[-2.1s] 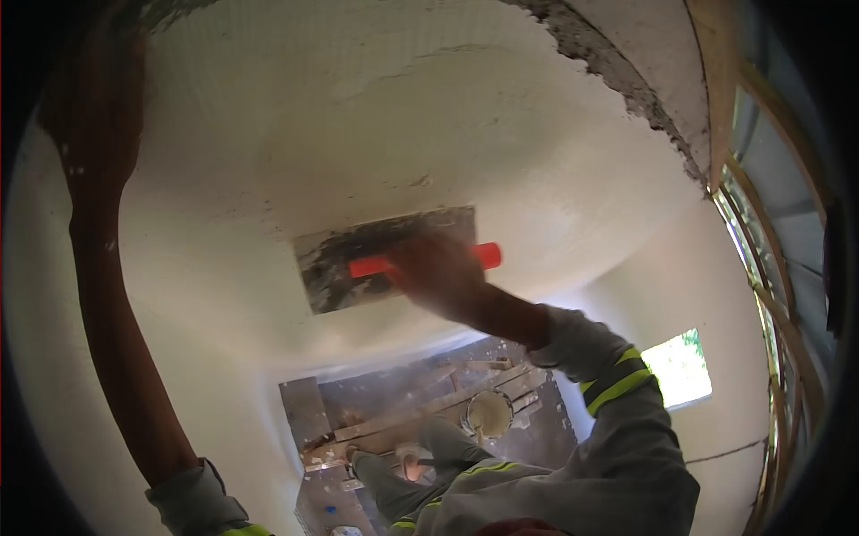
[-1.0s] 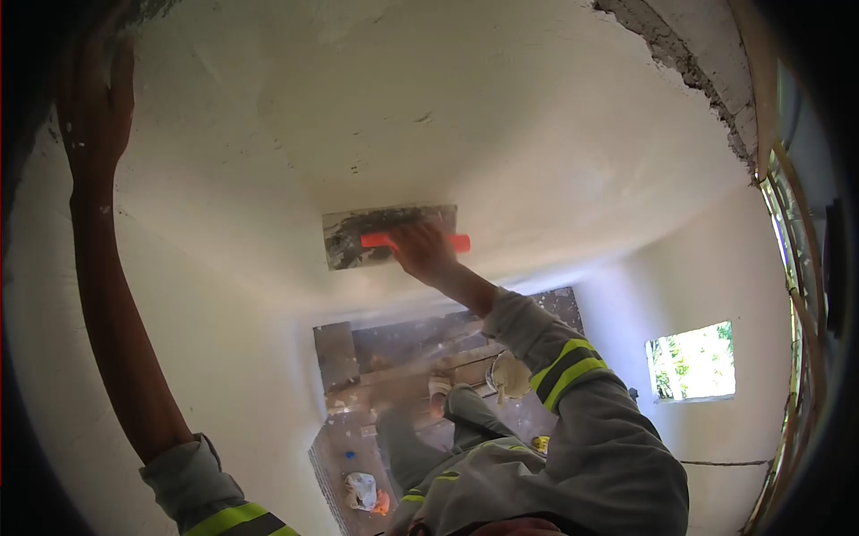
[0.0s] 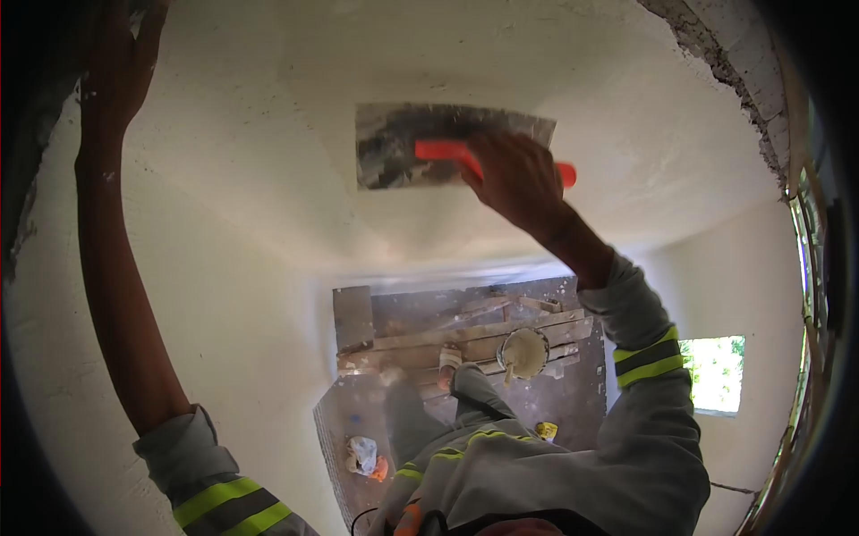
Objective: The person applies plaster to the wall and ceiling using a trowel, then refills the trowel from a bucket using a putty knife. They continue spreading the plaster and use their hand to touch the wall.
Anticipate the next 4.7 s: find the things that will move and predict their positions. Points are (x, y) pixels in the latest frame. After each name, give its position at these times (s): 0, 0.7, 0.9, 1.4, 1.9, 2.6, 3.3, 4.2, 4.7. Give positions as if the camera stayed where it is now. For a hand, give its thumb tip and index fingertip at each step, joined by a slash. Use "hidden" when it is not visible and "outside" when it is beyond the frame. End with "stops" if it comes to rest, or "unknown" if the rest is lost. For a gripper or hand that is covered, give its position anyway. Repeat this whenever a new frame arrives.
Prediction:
steel plastering trowel with red handle: (452, 146) (457, 135) (436, 155) (467, 77) (416, 104) (391, 83) (564, 54) (599, 71) (676, 108)
right hand: (460, 165)/(470, 153) (465, 157)/(469, 144) (439, 166)/(438, 160) (460, 111)/(472, 104) (434, 147)/(429, 122) (411, 126)/(419, 110) (577, 83)/(586, 69) (602, 102)/(617, 87) (669, 117)/(670, 120)

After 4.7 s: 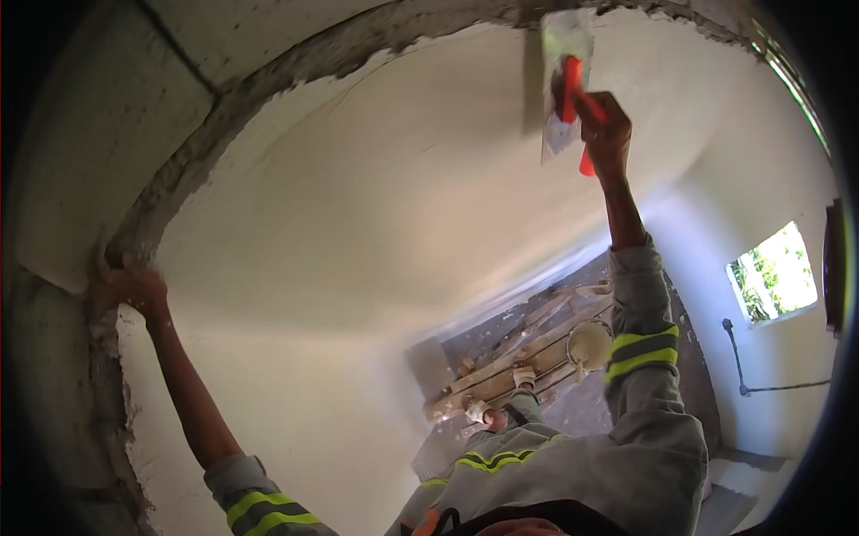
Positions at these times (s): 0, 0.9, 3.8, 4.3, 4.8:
steel plastering trowel with red handle: (566, 86) (385, 106) hidden hidden (486, 280)
right hand: (563, 103)/(568, 103) (392, 134)/(401, 110) unknown

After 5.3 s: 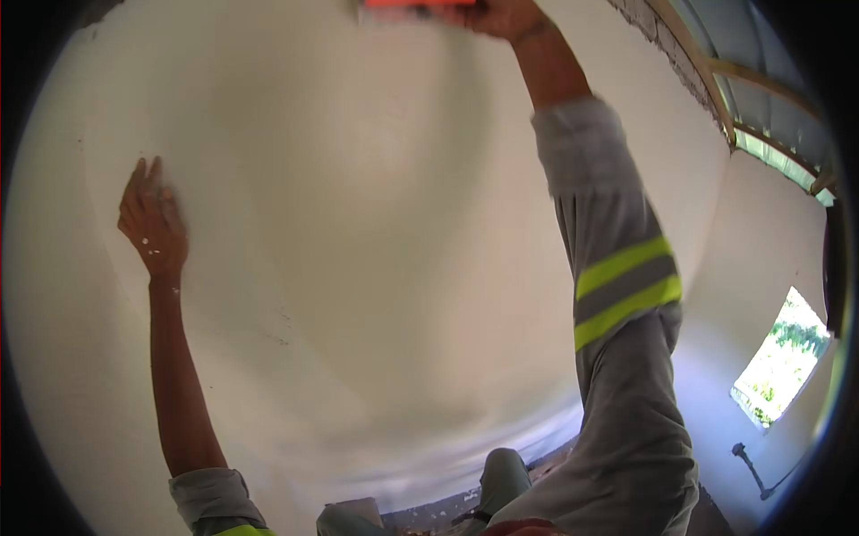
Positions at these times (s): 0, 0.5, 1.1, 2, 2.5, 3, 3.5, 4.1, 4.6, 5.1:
steel plastering trowel with red handle: (416, 7) (490, 240) (468, 225) (425, 267) (450, 162) (496, 111) (474, 297) (529, 176) (471, 247) (441, 238)
right hand: outside (509, 258)/(525, 249) (491, 229)/(485, 231) (435, 275)/(439, 257) (470, 164)/(462, 153) (469, 82)/(494, 72) (486, 300)/(494, 296) (526, 186)/(541, 188) (492, 269)/(502, 250) (461, 248)/(457, 225)

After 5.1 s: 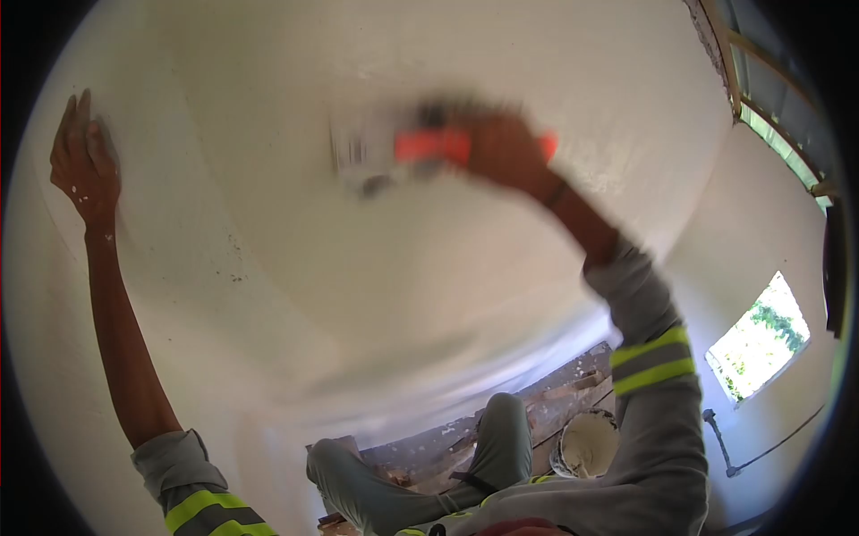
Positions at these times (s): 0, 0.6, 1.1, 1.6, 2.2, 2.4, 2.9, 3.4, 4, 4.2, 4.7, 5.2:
steel plastering trowel with red handle: (423, 145) (434, 287) (438, 342) (436, 361) (437, 293) (402, 382) (378, 299) hidden (268, 265) (207, 105) hidden hidden

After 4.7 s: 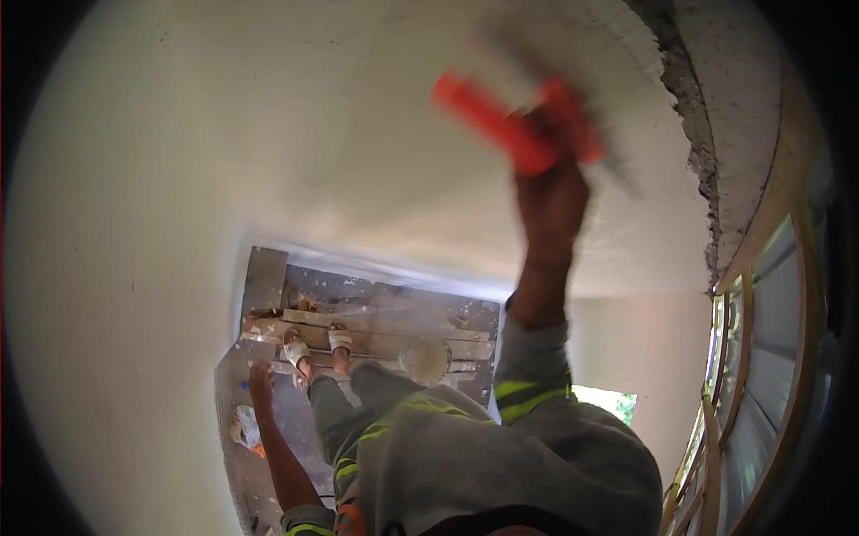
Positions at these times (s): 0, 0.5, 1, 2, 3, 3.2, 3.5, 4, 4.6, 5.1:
steel plastering trowel with red handle: (557, 107) (557, 102) (500, 237) (480, 44) (647, 145) (421, 116) (596, 200) (557, 142) (410, 268) (377, 302)
left hand: (264, 368)/(266, 364) (258, 407)/(258, 405) (248, 383)/(251, 382) (233, 377)/(233, 374) (224, 375)/(220, 372) (280, 316)/(275, 306) (227, 363)/(224, 358) (230, 369)/(229, 368) (305, 318)/(305, 324) (384, 308)/(377, 314)
right hand: (559, 135)/(537, 95) (565, 108)/(552, 86) (516, 254)/(506, 252) (477, 88)/(503, 78) (626, 169)/(635, 171) (417, 144)/(438, 131) (583, 219)/(585, 216) (542, 169)/(557, 161) (397, 275)/(399, 276) (402, 361)/(405, 357)

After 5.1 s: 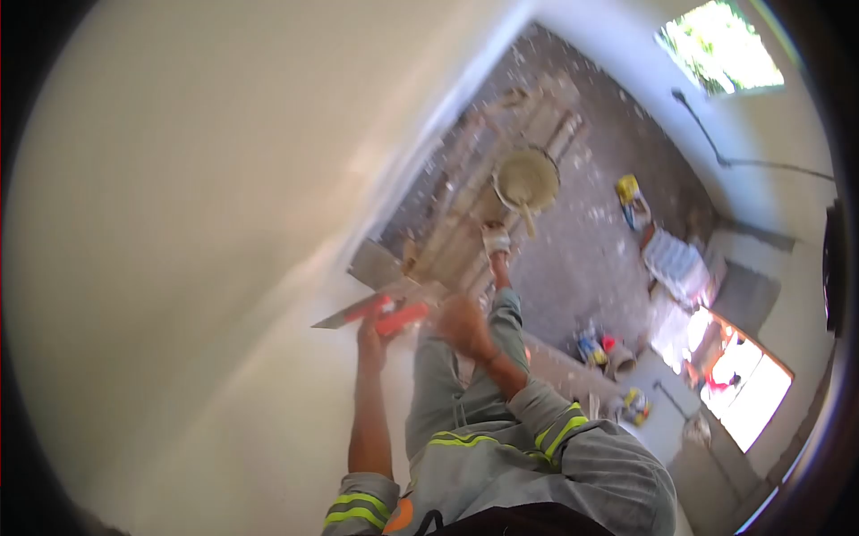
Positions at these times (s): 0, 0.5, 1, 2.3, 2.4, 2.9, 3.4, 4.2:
steel plastering trowel with red handle: (368, 307) (466, 172) (497, 132) (528, 166) (531, 165) (544, 172) (548, 188) (546, 203)
putty knife with wooden handle: (526, 212) (523, 193) (549, 178) (559, 222) (570, 215) (569, 222) (569, 231) hidden
black bucket of plaster: (525, 180) (525, 180) (525, 180) (547, 203) (549, 203) (558, 209) (558, 223) (557, 236)
left hand: (375, 307)/(385, 305) (466, 177)/(458, 176) (499, 146)/(499, 144) (533, 188)/(531, 184) (539, 185)/(536, 180) (552, 186)/(564, 171) (564, 204)/(574, 197) (562, 224)/(564, 222)
right hand: (454, 312)/(452, 305) (524, 215)/(522, 223) (549, 204)/(553, 199) (559, 250)/(562, 244) (568, 245)/(571, 238) (572, 247)/(573, 237) (565, 245)/(565, 241) (545, 263)/(545, 263)

